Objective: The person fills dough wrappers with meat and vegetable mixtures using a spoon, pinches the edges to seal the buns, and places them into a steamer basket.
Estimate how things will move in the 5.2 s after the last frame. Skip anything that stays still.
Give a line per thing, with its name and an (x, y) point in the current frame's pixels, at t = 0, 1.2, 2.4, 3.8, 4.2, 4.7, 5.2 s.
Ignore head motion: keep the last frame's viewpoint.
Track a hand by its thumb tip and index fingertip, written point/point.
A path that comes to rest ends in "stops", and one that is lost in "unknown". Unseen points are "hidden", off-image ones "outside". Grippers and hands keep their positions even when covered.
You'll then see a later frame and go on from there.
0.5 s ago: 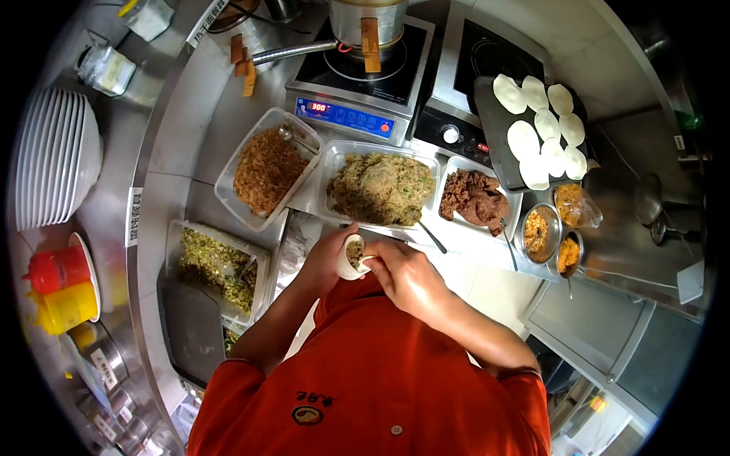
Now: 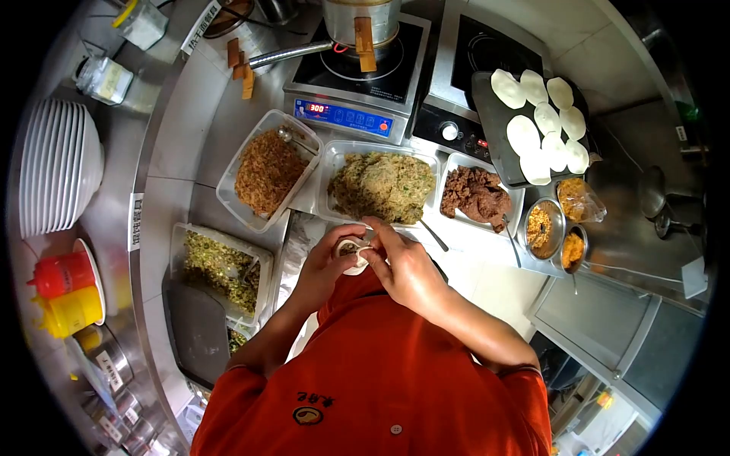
white filled dough bun: (351, 254) (354, 255) (354, 260) (352, 262) (350, 263) (352, 256) (316, 241)
left hand: (356, 255)/(361, 230) (342, 229)/(358, 233) (341, 218)/(364, 239) (349, 224)/(361, 242) (352, 222)/(366, 242) (345, 224)/(360, 238) (292, 211)/(320, 219)
right hand: (370, 251)/(368, 242) (371, 252)/(371, 242) (370, 255)/(368, 241) (366, 256)/(364, 247) (371, 267)/(363, 254) (374, 248)/(371, 240) (388, 177)/(387, 173)

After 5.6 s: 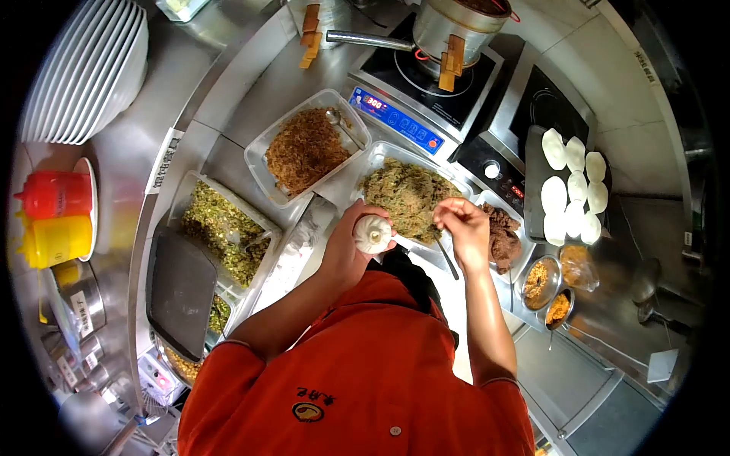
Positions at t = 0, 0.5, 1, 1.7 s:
white filled dough bun: (372, 234) (424, 235) (429, 228) (500, 451)
left hand: (356, 198)/(385, 212) (412, 198)/(434, 210) (409, 191)/(443, 205) (522, 370)/(503, 382)
right hand: (441, 209)/(439, 204) (445, 243)/(444, 236) (475, 242)/(482, 211) (497, 450)/(513, 449)

